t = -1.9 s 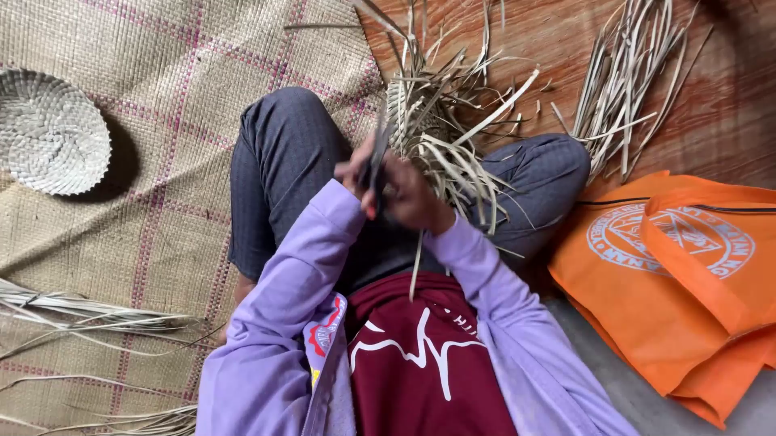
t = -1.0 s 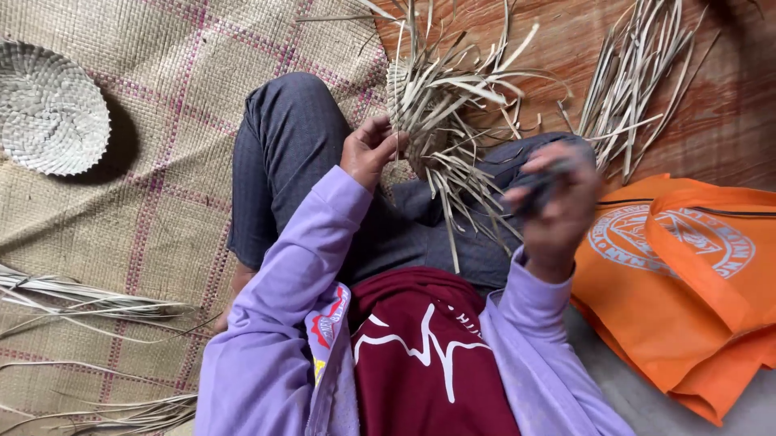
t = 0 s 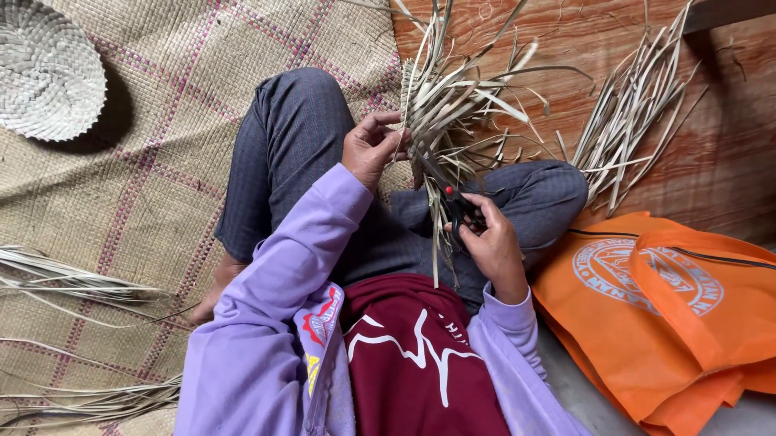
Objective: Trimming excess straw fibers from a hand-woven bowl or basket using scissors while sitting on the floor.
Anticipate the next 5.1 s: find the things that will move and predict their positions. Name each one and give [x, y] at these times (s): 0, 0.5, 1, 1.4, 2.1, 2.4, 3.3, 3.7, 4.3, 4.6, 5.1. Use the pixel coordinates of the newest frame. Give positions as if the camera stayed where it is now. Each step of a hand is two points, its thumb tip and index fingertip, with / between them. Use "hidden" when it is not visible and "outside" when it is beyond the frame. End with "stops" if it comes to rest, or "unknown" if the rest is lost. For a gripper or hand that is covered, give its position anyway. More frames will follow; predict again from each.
black-handled scissors: [450, 191] [437, 196] [437, 192] [438, 201] [438, 199] [437, 198] [447, 198] [460, 188] [461, 183] [504, 220] [515, 287]
woven bowl with long loose straw ends: [424, 115] [438, 141] [438, 141] [438, 141] [438, 141] [438, 141] [438, 141] [430, 145] [449, 139] [446, 111] [474, 119]
finished woven bowl with trimmed rim: [44, 70] [44, 70] [140, 37] [205, 63] [222, 53] [261, 31] [271, 52] stops
left hand: [405, 132]/[399, 116] [207, 65]/[197, 49] [141, 99]/[97, 78] [194, 103]/[174, 98] [222, 103]/[183, 80] [246, 99]/[217, 65] [363, 164]/[369, 161] [393, 167]/[379, 161] [408, 150]/[399, 148] [429, 131]/[425, 122] [480, 167]/[492, 141]
right hand: [447, 227]/[463, 198] [438, 229]/[451, 202] [449, 226]/[453, 200] [442, 235]/[453, 208] [445, 232]/[453, 204] [449, 233]/[453, 203] [451, 232]/[458, 203] [451, 218]/[462, 199] [456, 209]/[456, 202] [492, 221]/[509, 200] [469, 312]/[524, 260]

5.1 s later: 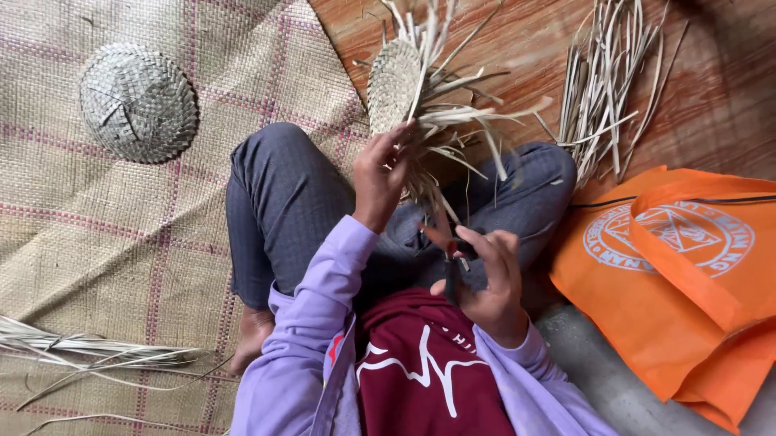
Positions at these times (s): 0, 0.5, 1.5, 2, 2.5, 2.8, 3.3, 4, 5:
black-handled scissors: [457, 254] [436, 195] [446, 208] [452, 207] [452, 211] [454, 211] [455, 211] [454, 209] [452, 216]
woven bowl with long loose straw ends: [400, 103] [411, 104] [415, 147] [417, 148] [420, 155] [419, 156] [416, 161] [414, 164] [415, 154]
left hand: [415, 147]/[414, 120] [416, 151]/[414, 122] [413, 160]/[414, 131] [417, 167]/[426, 144] [426, 169]/[427, 140] [430, 171]/[428, 142] [428, 169]/[424, 140] [428, 168]/[423, 139] [422, 170]/[409, 130]
right hand: [418, 288]/[460, 226] [422, 231]/[439, 202] [448, 244]/[457, 207] [459, 235]/[463, 200] [451, 244]/[453, 220] [451, 247]/[455, 218] [447, 246]/[451, 216] [453, 243]/[455, 213] [447, 254]/[451, 226]

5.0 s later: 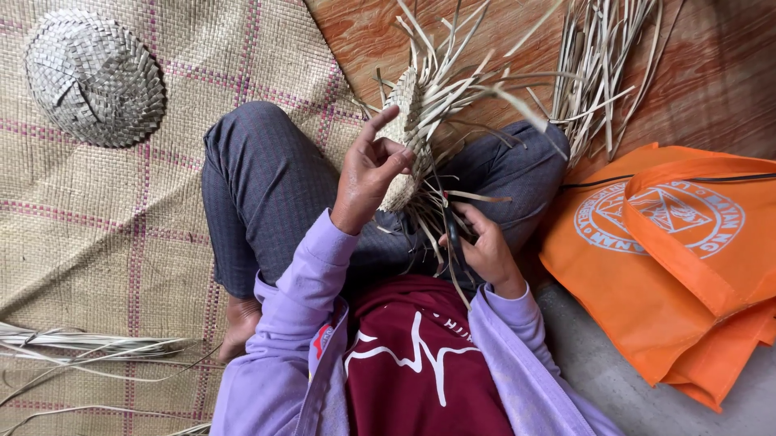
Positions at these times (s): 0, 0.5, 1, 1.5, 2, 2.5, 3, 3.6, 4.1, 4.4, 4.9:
left hand: [411, 152]/[397, 110] [411, 156]/[409, 133] [410, 151]/[406, 130] [415, 158]/[412, 141] [419, 161]/[417, 145] [418, 166]/[419, 156] [423, 166]/[423, 160] stops
right hand: [440, 238]/[443, 209] [436, 237]/[445, 205] [433, 230]/[449, 194] [457, 226]/[464, 194] [449, 234]/[454, 205] [443, 241]/[453, 208] [445, 237]/[448, 207] [440, 237]/[445, 211] [439, 237]/[443, 210] [437, 245]/[444, 219] [430, 239]/[446, 207]

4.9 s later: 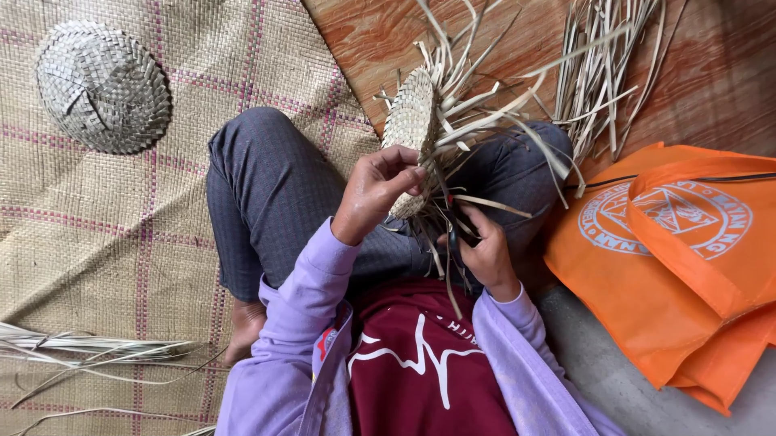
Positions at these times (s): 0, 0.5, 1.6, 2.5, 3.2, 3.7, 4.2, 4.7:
left hand: [426, 173]/[424, 163] [417, 158]/[420, 161] [427, 166]/[430, 173] [425, 165]/[427, 171] [419, 158]/[424, 151] [423, 161]/[429, 172] [428, 164]/[434, 176] [432, 171]/[439, 181]
right hand: [433, 243]/[448, 211] [436, 243]/[449, 209] [446, 238]/[454, 208] [444, 245]/[448, 218] [438, 242]/[450, 212] [450, 234]/[459, 207] [456, 236]/[462, 208] [443, 249]/[450, 224]

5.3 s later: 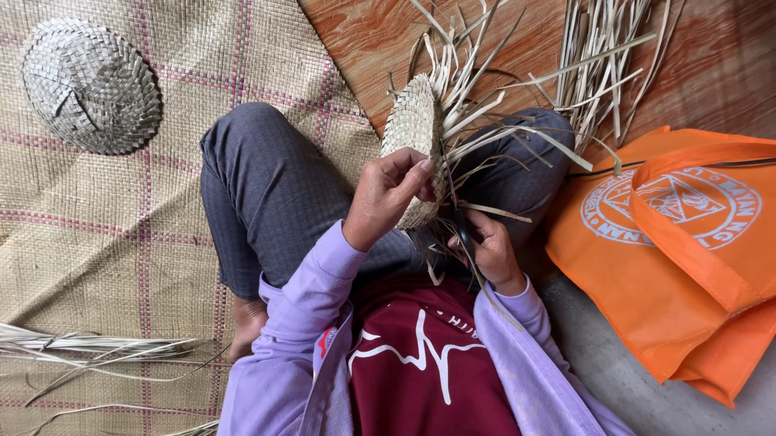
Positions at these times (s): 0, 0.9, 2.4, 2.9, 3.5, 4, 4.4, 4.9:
left hand: [428, 164]/[438, 175] [422, 150]/[422, 146] [423, 159]/[430, 165] [426, 159]/[432, 167] [426, 159]/[431, 166] [415, 154]/[420, 157] [427, 158]/[429, 148] [410, 147]/[414, 155]
right hand: [446, 243]/[450, 224] [438, 239]/[439, 225] [440, 234]/[441, 211] [441, 238]/[443, 220] [441, 242]/[444, 226] [442, 244]/[448, 231] [435, 237]/[446, 211] [430, 235]/[441, 206]

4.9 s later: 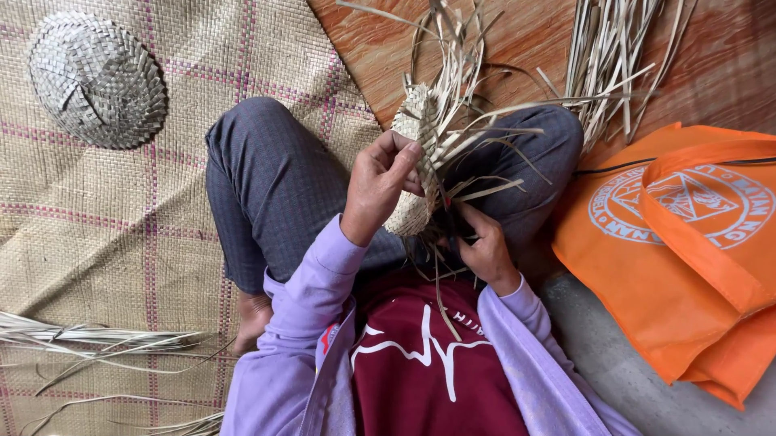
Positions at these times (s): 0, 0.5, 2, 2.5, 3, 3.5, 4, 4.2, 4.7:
right hand: [434, 233]/[445, 204] [435, 239]/[444, 212] [435, 239]/[451, 212] [439, 237]/[452, 209] [443, 246]/[448, 225] [440, 245]/[446, 225] [438, 246]/[443, 228] [437, 246]/[442, 229] [440, 248]/[449, 227]

